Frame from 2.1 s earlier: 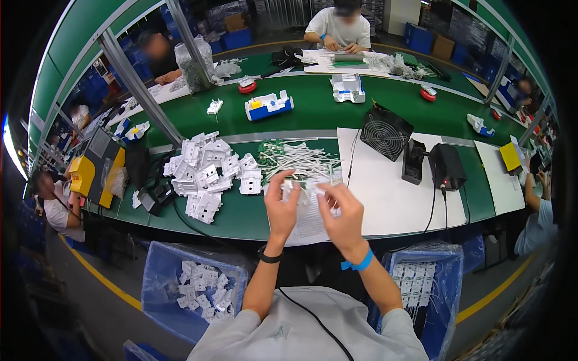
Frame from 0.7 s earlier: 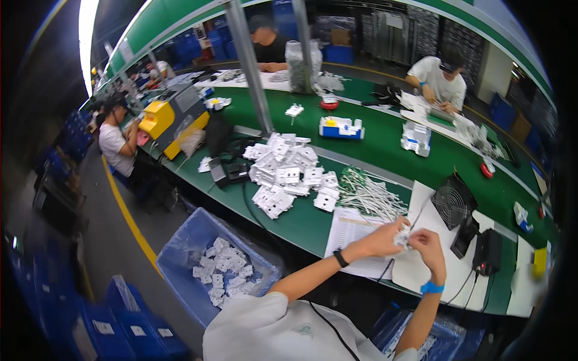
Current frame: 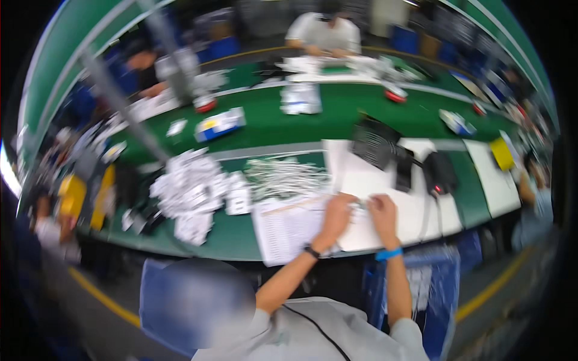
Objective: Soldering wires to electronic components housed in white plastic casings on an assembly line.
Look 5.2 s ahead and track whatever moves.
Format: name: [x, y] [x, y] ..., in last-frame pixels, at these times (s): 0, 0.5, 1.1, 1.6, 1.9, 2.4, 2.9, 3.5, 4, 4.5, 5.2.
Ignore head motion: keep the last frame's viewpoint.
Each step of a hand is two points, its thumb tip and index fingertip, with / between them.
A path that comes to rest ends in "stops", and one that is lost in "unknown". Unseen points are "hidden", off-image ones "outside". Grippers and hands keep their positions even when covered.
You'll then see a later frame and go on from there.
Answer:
black soldering iron: [413, 161] [426, 168] [419, 193] [409, 196] [406, 197] [405, 197] [405, 197] [406, 197] [411, 204] stops
left hand: [352, 209]/[354, 200] [355, 215]/[359, 211] [362, 225]/[366, 209] [354, 222]/[363, 210] [353, 220]/[363, 210] [353, 220]/[362, 210] [353, 220]/[362, 210] [353, 220]/[362, 209] [353, 219]/[365, 203] [350, 215]/[364, 201] unknown
right hand: [372, 203]/[374, 200] [417, 163]/[421, 162] [409, 186]/[411, 188] [403, 194]/[404, 197] [395, 196]/[398, 200] [392, 196]/[395, 200] [393, 197]/[396, 200] [398, 196]/[400, 201] [401, 203]/[403, 206] [392, 205]/[394, 207] [390, 206]/[394, 206]

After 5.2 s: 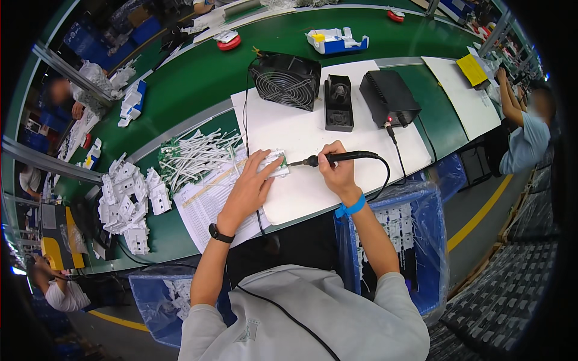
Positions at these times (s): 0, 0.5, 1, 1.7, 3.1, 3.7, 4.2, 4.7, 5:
white plastic casing with wired circuit board: [275, 164] [275, 163] [283, 151] stops
black soldering iron: [325, 159] [325, 159] [347, 143] [320, 146] [323, 143] [324, 144] [322, 144] [320, 143] [339, 143]
right hand: [316, 156]/[321, 155] [317, 155]/[323, 154] [343, 136]/[347, 136] [317, 136]/[322, 137] [327, 132]/[329, 135] [329, 132]/[332, 136] [327, 134]/[330, 136] [328, 133]/[331, 135] [351, 132]/[352, 135]

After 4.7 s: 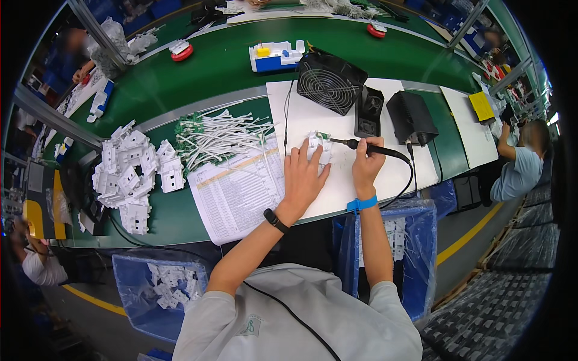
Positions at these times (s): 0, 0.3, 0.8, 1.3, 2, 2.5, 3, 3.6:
white plastic casing with wired circuit board: [319, 147] [321, 144] [324, 144] [294, 143] [103, 101] stops
black soldering iron: [363, 146] [380, 150] [387, 107] [382, 107] stops
white plastic casing: [172, 178] [172, 178] [172, 178] [172, 178] [172, 178] [174, 174] [156, 173] [151, 183]
small green circuit board with white wire: hidden hidden hidden hidden hidden hidden [191, 121] [161, 81]
left hand: [326, 165]/[318, 147] [328, 166]/[320, 147] [328, 168]/[320, 148] [316, 161]/[309, 140] [176, 111]/[161, 106] [190, 182]/[173, 164] [166, 181]/[164, 170] [153, 189]/[170, 155]
right hand: [361, 139]/[363, 142] [382, 142]/[382, 145] [378, 102]/[383, 104] [372, 121]/[375, 125] [259, 157]/[264, 156] [192, 121]/[193, 118] [189, 122]/[192, 114] [164, 92]/[158, 80]

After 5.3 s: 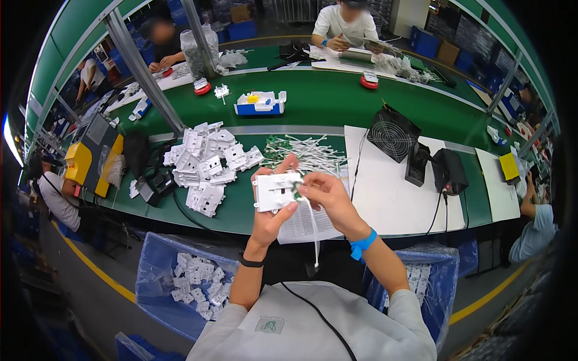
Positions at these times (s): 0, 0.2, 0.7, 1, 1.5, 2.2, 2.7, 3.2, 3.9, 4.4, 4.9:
black soldering iron: [428, 157] [428, 157] [428, 157] [428, 157] [427, 157] [432, 189] [421, 190] [415, 189] [414, 189] [414, 189] [419, 192]
white plastic casing: [275, 192] [289, 193] [310, 192] [313, 180] [368, 193] [388, 191] [386, 186] stops
small green circuit board with white wire: [301, 193] [305, 189] [317, 188] [318, 185] [366, 187] [385, 190] stops
left hand: [296, 203]/[273, 168] [298, 202]/[284, 176] [313, 199]/[312, 186] [311, 176]/[308, 171] [364, 187]/[365, 173] [382, 186]/[382, 173] [375, 197]/[381, 190] stops
right hand: [302, 185]/[300, 188] [305, 190]/[302, 190] [317, 192]/[319, 189] [324, 194]/[327, 191] [417, 164]/[420, 166] [428, 183]/[426, 183] [419, 187]/[418, 189] [408, 186]/[409, 188] [408, 186]/[410, 188] [409, 185]/[409, 188] [415, 188]/[416, 191]

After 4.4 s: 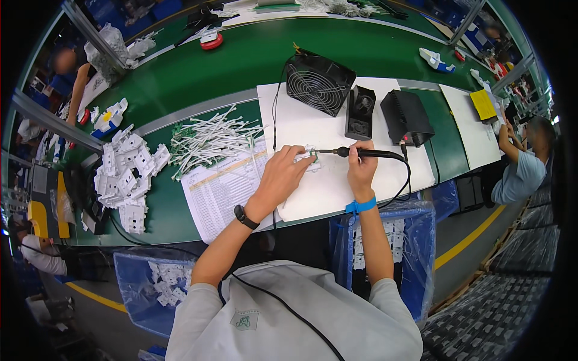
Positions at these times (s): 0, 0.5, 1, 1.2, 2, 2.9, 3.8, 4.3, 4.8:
black soldering iron: [354, 153] [362, 156] [356, 152] [356, 153] [359, 156] [358, 158] [369, 156] [376, 153] [368, 157]
white plastic casing: [309, 160] [309, 160] [309, 159] [309, 159] [307, 159] [303, 155] [308, 151] [311, 148] [313, 153]
small green circuit board with white wire: [313, 155] [313, 157] [314, 156] [314, 157] [313, 156] [310, 154] [313, 148] stops
left hand: [307, 166]/[312, 157] [304, 165]/[311, 153] [299, 165]/[309, 154] [299, 165]/[309, 154] [298, 165]/[308, 153] [295, 160]/[309, 152] [307, 160]/[312, 147] [308, 148]/[308, 141] [306, 165]/[310, 151]
right hand: [350, 145]/[351, 149] [359, 148]/[360, 151] [348, 146]/[349, 149] [348, 147]/[350, 148] [350, 150]/[353, 152] [343, 153]/[346, 155] [360, 149]/[362, 151] [371, 144]/[370, 144] [356, 144]/[360, 143]

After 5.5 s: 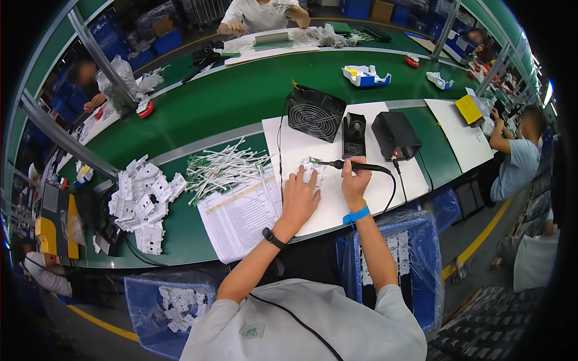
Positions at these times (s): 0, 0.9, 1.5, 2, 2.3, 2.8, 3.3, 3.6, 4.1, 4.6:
black soldering iron: [350, 165] [343, 164] [346, 164] [348, 165] [349, 163] [351, 163] [351, 164] [351, 164] [350, 164] [392, 149]
right hand: [345, 160]/[346, 161] [333, 161]/[336, 161] unknown

